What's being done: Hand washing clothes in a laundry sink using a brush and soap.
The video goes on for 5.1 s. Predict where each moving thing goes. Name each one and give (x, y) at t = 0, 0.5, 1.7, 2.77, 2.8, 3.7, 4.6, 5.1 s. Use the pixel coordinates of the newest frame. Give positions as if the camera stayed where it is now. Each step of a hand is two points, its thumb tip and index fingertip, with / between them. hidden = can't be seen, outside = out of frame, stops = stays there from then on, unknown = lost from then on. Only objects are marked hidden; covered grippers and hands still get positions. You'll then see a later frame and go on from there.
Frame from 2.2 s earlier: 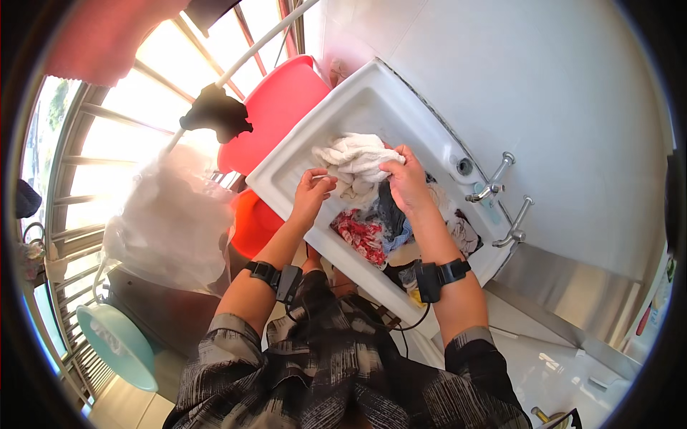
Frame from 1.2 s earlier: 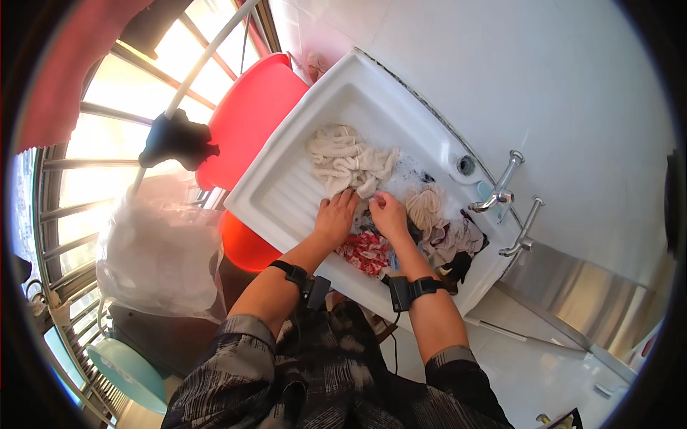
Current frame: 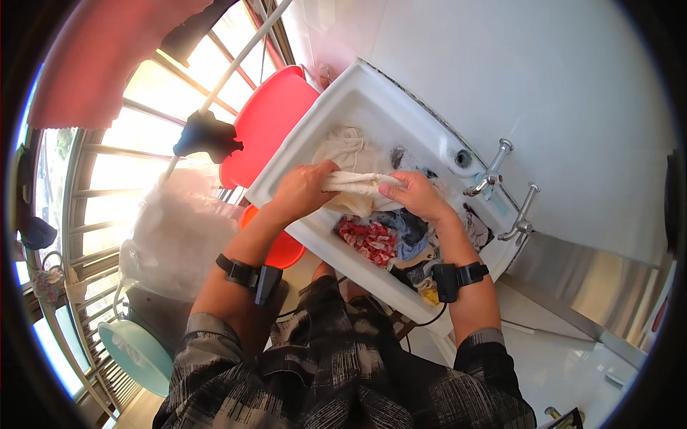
cream white garment: (352, 178) (353, 177) (356, 191) (344, 199) (346, 199) (344, 199) (340, 197) (336, 198)
dark brown scrub brush: hidden hidden (447, 264) (447, 264) (447, 264) (408, 198) (338, 146) (329, 148)
left hand: (336, 189)/(332, 171) (325, 183)/(328, 173) (337, 190)/(337, 183) (311, 216)/(315, 198) (311, 217)/(316, 199) (311, 223)/(317, 207) (319, 226)/(326, 209) (318, 226)/(325, 211)
right hand: (378, 189)/(378, 188) (367, 200)/(374, 189) (367, 193)/(371, 179) (389, 244)/(392, 237) (400, 255)/(402, 249) (403, 218)/(419, 203) (340, 160)/(354, 141) (331, 161)/(347, 139)

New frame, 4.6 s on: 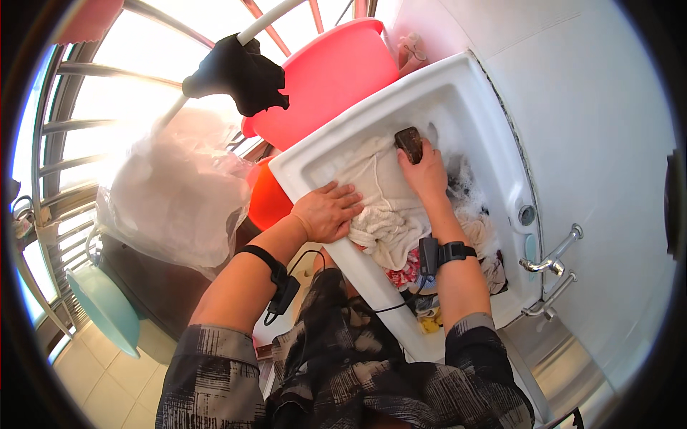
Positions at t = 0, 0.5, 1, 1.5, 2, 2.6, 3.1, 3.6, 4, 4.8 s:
cream white garment: (381, 198) (376, 198) (376, 197) (382, 196) (381, 202) (379, 203) (387, 208) (376, 212) (377, 209) (366, 222)
dark brown scrub brush: (409, 145) (394, 140) (405, 150) (416, 139) (427, 172) (445, 150) (439, 144) (411, 163) (407, 150) (369, 181)
left hand: (345, 222)/(360, 205) (343, 223)/(357, 207) (343, 222)/(355, 207) (347, 220)/(358, 207) (344, 223)/(353, 203) (342, 221)/(354, 200) (340, 216)/(359, 185) (339, 213)/(351, 188) (338, 214)/(349, 193) (342, 216)/(350, 196)
right hand: (395, 154)/(417, 137) (384, 150)/(410, 131) (393, 158)/(420, 143) (401, 142)/(424, 135) (414, 179)/(439, 166) (398, 146)/(394, 135) (434, 154)/(448, 134) (400, 181)/(417, 148) (399, 163)/(413, 137) (377, 187)/(391, 157)

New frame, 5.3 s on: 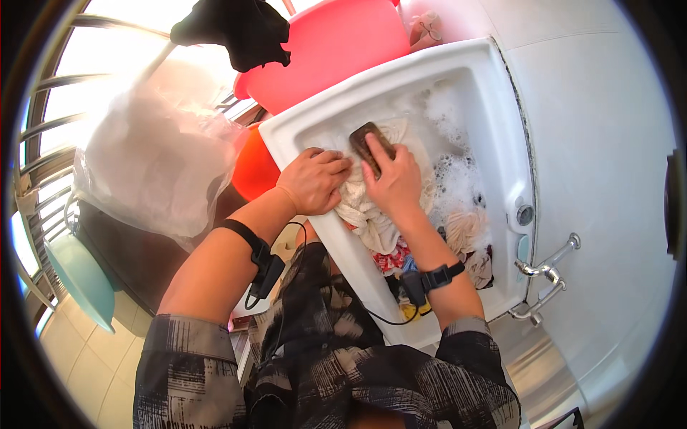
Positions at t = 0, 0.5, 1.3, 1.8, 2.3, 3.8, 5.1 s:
cream white garment: (370, 198) (381, 183) (379, 173) (386, 173) (373, 185) (378, 176) (383, 168)
dark brown scrub brush: (371, 147) (445, 132) (459, 150) (457, 138) (380, 140) (403, 124) (447, 138)
left hand: (332, 189)/(346, 171) (335, 187)/(348, 162) (331, 190)/(349, 169) (338, 190)/(351, 172) (333, 192)/(345, 178) (338, 198)/(351, 182) (330, 197)/(343, 184)
right hand: (366, 164)/(370, 136) (423, 146)/(428, 118) (428, 103)/(439, 92) (442, 144)/(463, 124) (375, 159)/(385, 127) (395, 139)/(411, 114) (431, 143)/(456, 131)

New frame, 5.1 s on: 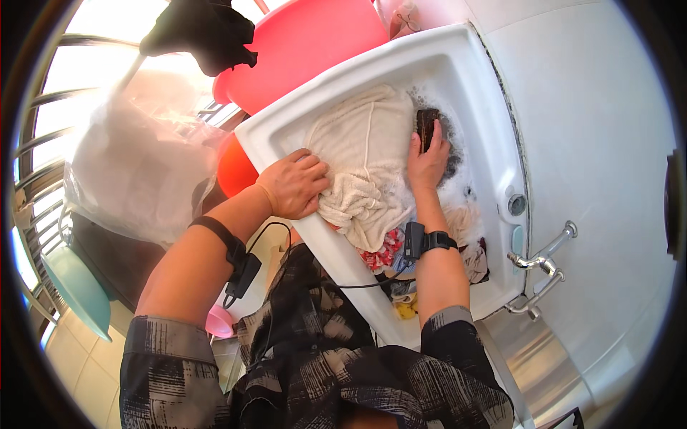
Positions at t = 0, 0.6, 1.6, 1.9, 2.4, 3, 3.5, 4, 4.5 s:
cream white garment: (363, 164) (349, 175) (350, 163) (353, 171) (360, 159) (356, 161) (359, 159) (351, 162) (357, 160)
dark brown scrub brush: (427, 129) (378, 112) (404, 142) (365, 140) (425, 117) (385, 125) (414, 123) (380, 127) (407, 121)
right hand: (413, 135)/(438, 121) (370, 126)/(386, 98) (389, 157)/(412, 134) (353, 158)/(361, 126) (410, 124)/(432, 107) (372, 144)/(381, 117) (404, 135)/(419, 114) (375, 150)/(381, 120) (396, 136)/(407, 110)

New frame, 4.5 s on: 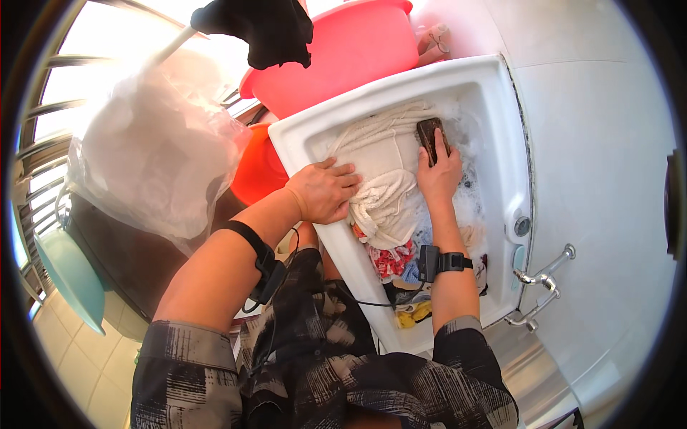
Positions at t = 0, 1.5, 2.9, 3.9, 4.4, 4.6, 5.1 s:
cream white garment: (382, 172) (387, 165) (375, 159) (390, 164) (383, 163) (396, 155) (381, 160)
dark brown scrub brush: (432, 139) (453, 154) (394, 172) (452, 152) (430, 155) (371, 192) (425, 156)
left hand: (341, 203)/(352, 187) (340, 203)/(356, 184) (338, 207)/(354, 196) (336, 191)/(354, 168) (333, 196)/(347, 184) (333, 192)/(337, 183) (337, 195)/(337, 188)
right hand: (419, 152)/(433, 129) (391, 220)/(392, 212) (394, 193)/(401, 161) (435, 158)/(457, 143) (412, 172)/(428, 146) (375, 205)/(386, 174) (414, 174)/(425, 147)

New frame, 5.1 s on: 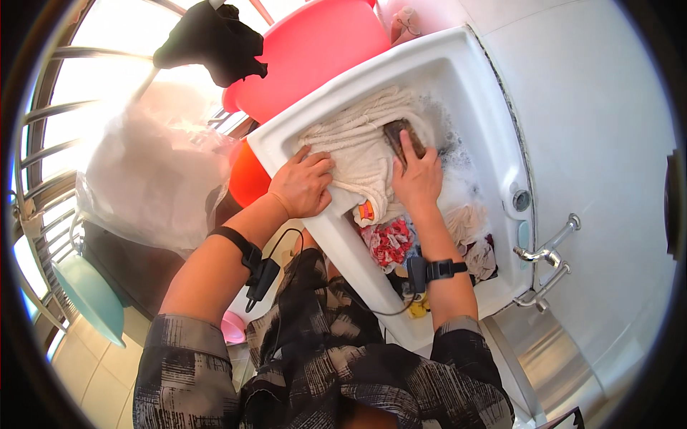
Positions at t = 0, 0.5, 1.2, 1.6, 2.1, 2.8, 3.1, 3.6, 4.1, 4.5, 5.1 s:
cream white garment: (360, 152) (369, 150) (362, 147) (357, 153) (369, 147) (367, 139) (370, 137) (370, 135) (372, 136) (361, 144) (365, 139)
dark brown scrub brush: (404, 142) (428, 139) (404, 162) (401, 133) (434, 156) (430, 154) (436, 158) (413, 151) (433, 153) (405, 147) (411, 123)
left hand: (322, 192)/(321, 186) (328, 194)/(322, 188) (337, 193)/(343, 188) (334, 187)/(336, 182) (366, 162)/(378, 142) (375, 185)/(385, 169) (364, 152)/(376, 134) (339, 166)/(351, 160) (360, 197)/(373, 184) (331, 200)/(331, 200) (359, 206)/(367, 192)
right hand: (397, 161)/(403, 132) (413, 153)/(433, 132) (391, 181)/(413, 154) (389, 150)/(409, 125) (419, 173)/(444, 156) (412, 162)/(439, 147) (419, 172)/(444, 159) (399, 167)/(421, 141) (412, 168)/(440, 154) (394, 167)/(415, 137) (402, 139)/(423, 110)

